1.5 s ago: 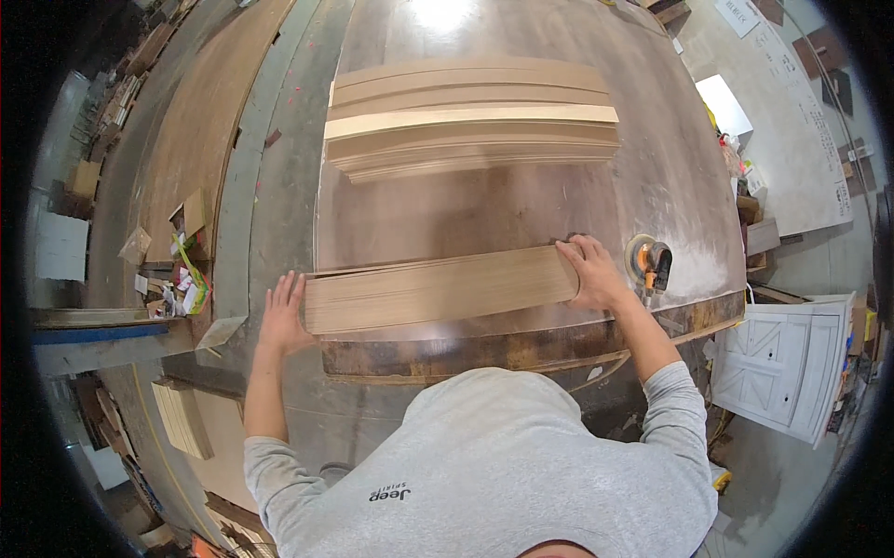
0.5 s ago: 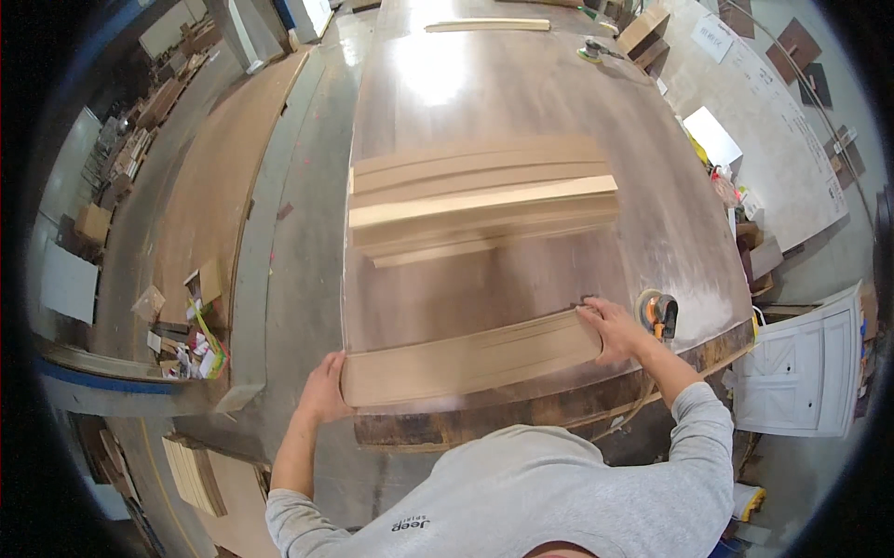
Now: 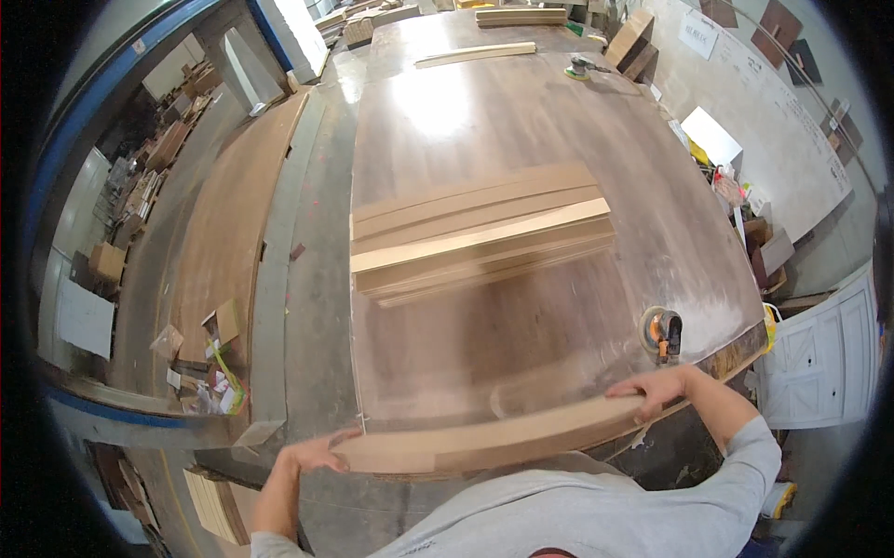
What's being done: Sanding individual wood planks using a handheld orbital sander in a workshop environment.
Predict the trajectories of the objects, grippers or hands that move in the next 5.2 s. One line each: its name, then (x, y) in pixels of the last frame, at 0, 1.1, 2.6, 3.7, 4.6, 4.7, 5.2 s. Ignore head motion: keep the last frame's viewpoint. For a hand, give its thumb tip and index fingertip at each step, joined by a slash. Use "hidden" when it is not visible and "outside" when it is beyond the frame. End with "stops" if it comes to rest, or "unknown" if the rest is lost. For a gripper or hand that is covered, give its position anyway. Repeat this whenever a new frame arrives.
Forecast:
bundle of brown wood planks: (489, 438) (499, 302) (498, 273) (472, 216) (476, 178) stops
large stack of wood planks: (481, 233) (481, 233) (481, 233) (467, 183) (472, 149) stops
left hand: (351, 469)/(358, 431) (363, 332)/(372, 329) (357, 319)/(373, 311) (369, 239)/(385, 235) (387, 241)/(393, 239) (412, 275)/(404, 268) (489, 367)/(485, 351)
right hand: (636, 421)/(606, 391) (616, 260)/(614, 253) (620, 248)/(609, 243) (578, 196)/(568, 200) (567, 183)/(559, 195) (564, 214)/(556, 223) (543, 365)/(542, 355)

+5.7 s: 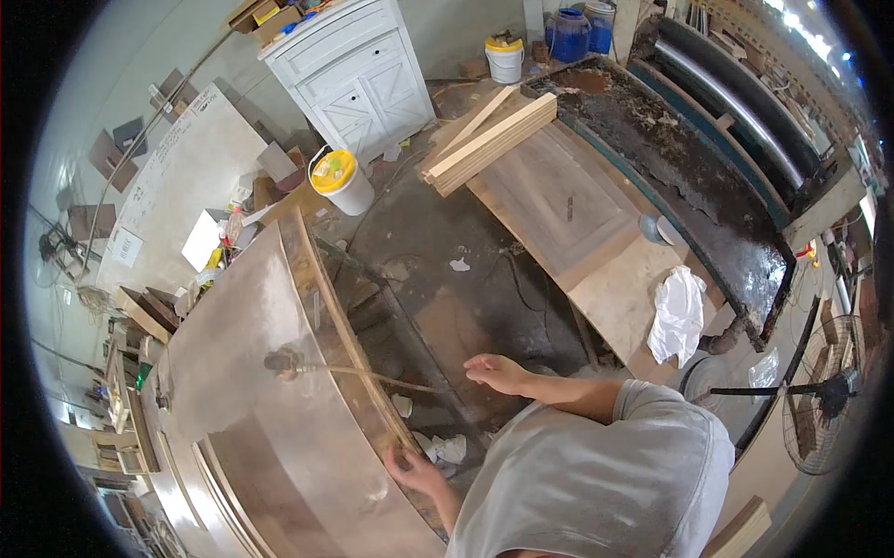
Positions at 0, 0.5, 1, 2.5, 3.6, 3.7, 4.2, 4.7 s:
bundle of pale-faced wood planks: (493, 145) (493, 145) (493, 145) (487, 156) (354, 485) (356, 480) (369, 484) (367, 492)
left hand: (408, 448)/(392, 443) (456, 314)/(439, 307) (431, 196)/(421, 214) (505, 252)/(455, 231) (420, 508)/(369, 510) (421, 504)/(371, 507) (412, 492)/(381, 509) (423, 543)/outside
right hand: (467, 376)/(465, 368) (522, 264)/(515, 265) (523, 181)/(526, 192) (497, 178)/(467, 194) (372, 431)/(384, 431) (364, 425)/(358, 417) (369, 425)/(332, 447) (368, 426)/(330, 448)

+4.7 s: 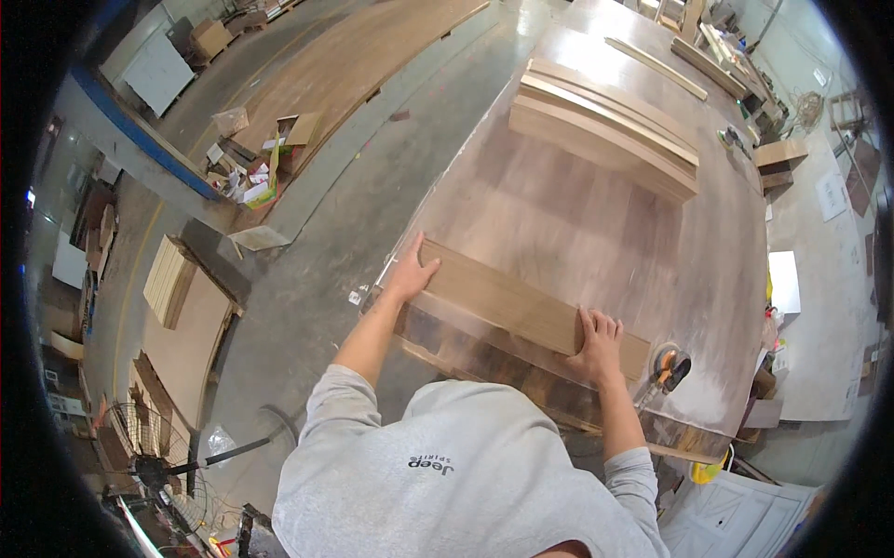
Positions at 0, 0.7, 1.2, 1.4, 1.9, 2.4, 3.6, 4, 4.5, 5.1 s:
bundle of pale-faced wood planks: (524, 307) (523, 308) (507, 300) (507, 300) (520, 307) (525, 307) (520, 305) stops
orange and black orbital sander: (669, 368) (669, 368) (669, 368) (669, 368) (669, 368) (669, 368) (669, 368) (669, 368) (666, 363) (573, 324)
left hand: (435, 260)/(417, 232) (463, 285)/(456, 243) (465, 310)/(480, 259) (456, 308)/(475, 257) (452, 305)/(472, 253) (453, 305)/(469, 253) (495, 327)/(520, 277) (498, 326)/(521, 276) (507, 329)/(525, 278) (509, 334)/(528, 282)
right hand: (561, 358)/(583, 307) (564, 354)/(580, 306) (536, 342)/(558, 299) (583, 344)/(607, 321) (588, 360)/(619, 355) (578, 361)/(624, 338) (558, 345)/(579, 327) (565, 331)/(584, 315) (672, 353)/(685, 362) (576, 326)/(591, 324)

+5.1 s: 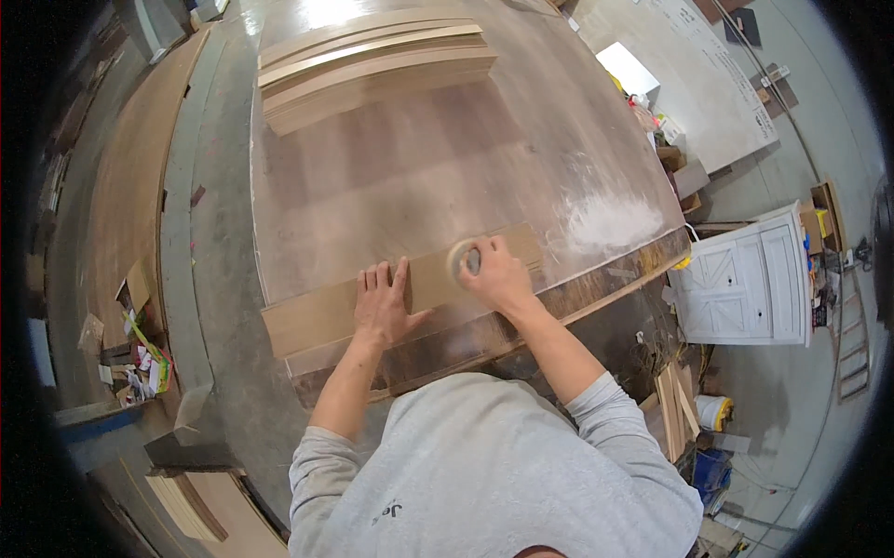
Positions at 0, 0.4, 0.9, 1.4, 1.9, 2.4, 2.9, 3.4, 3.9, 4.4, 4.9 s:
orange and black orbital sander: (471, 262) (479, 253) (451, 260) (533, 262) (514, 263) (487, 241) (438, 253) (430, 252) (450, 267) (536, 246) (541, 237)
right hand: (474, 258)/(487, 244) (479, 245)/(493, 229) (448, 255)/(462, 231) (534, 245)/(547, 231) (513, 254)/(524, 235) (487, 235)/(501, 215) (439, 247)/(449, 221) (428, 246)/(441, 221) (454, 266)/(468, 243) (531, 237)/(543, 223) (527, 234)/(536, 218)

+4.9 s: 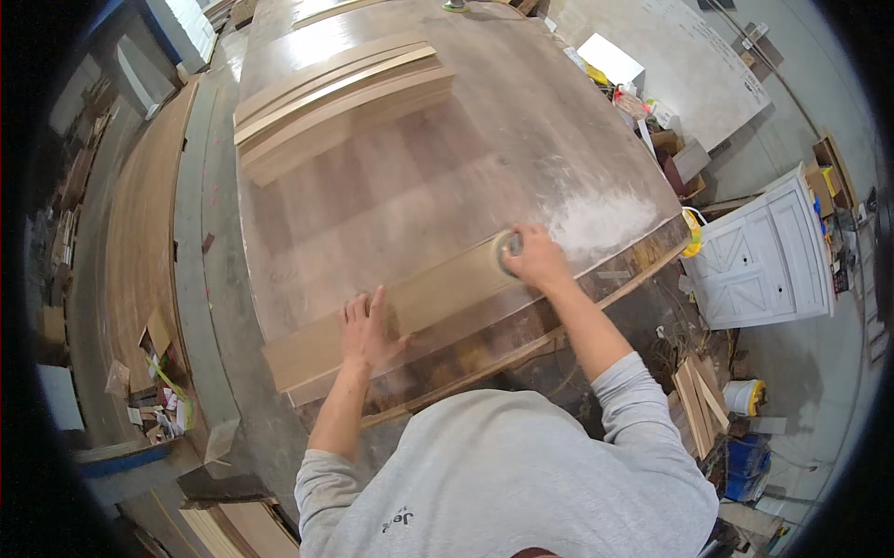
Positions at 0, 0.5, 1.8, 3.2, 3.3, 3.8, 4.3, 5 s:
bundle of pale-faced wood planks: (398, 310) (397, 310) (388, 318) (388, 319) (383, 319) stops
orange and black orbital sander: (514, 251) (533, 234) (547, 216) (420, 307) (378, 321) (383, 326) (383, 300) (369, 301)
left hand: (404, 337)/(378, 285) (404, 339)/(375, 287) (346, 368)/(308, 319) (348, 366)/(316, 319) stops
right hand: (504, 249)/(513, 230) (524, 230)/(534, 211) (461, 305)/(440, 259) (410, 306)/(421, 285) (382, 321)/(392, 299) (383, 327)/(392, 307) (375, 304)/(384, 278) (368, 302)/(376, 276)

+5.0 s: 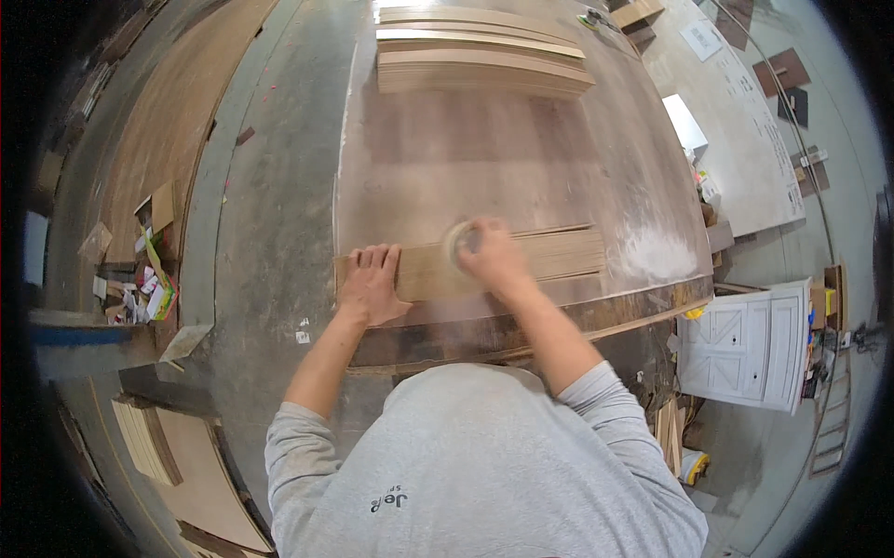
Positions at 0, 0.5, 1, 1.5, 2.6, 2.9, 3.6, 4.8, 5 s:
bundle of pale-faced wood planks: (465, 265) (464, 264) (465, 264) (467, 265) (480, 262) (479, 263) (494, 258) (473, 265) (472, 266)
orange and black orbital sander: (465, 244) (472, 239) (455, 242) (448, 263) (458, 264) (534, 243) (466, 243) (650, 241) (650, 241)
right hand: (466, 245)/(480, 224) (470, 238)/(484, 216) (450, 239)/(464, 218) (452, 263)/(465, 241) (451, 270)/(464, 245) (526, 241)/(541, 227) (454, 249)/(458, 226) (548, 283)/(540, 227) (547, 280)/(538, 226)

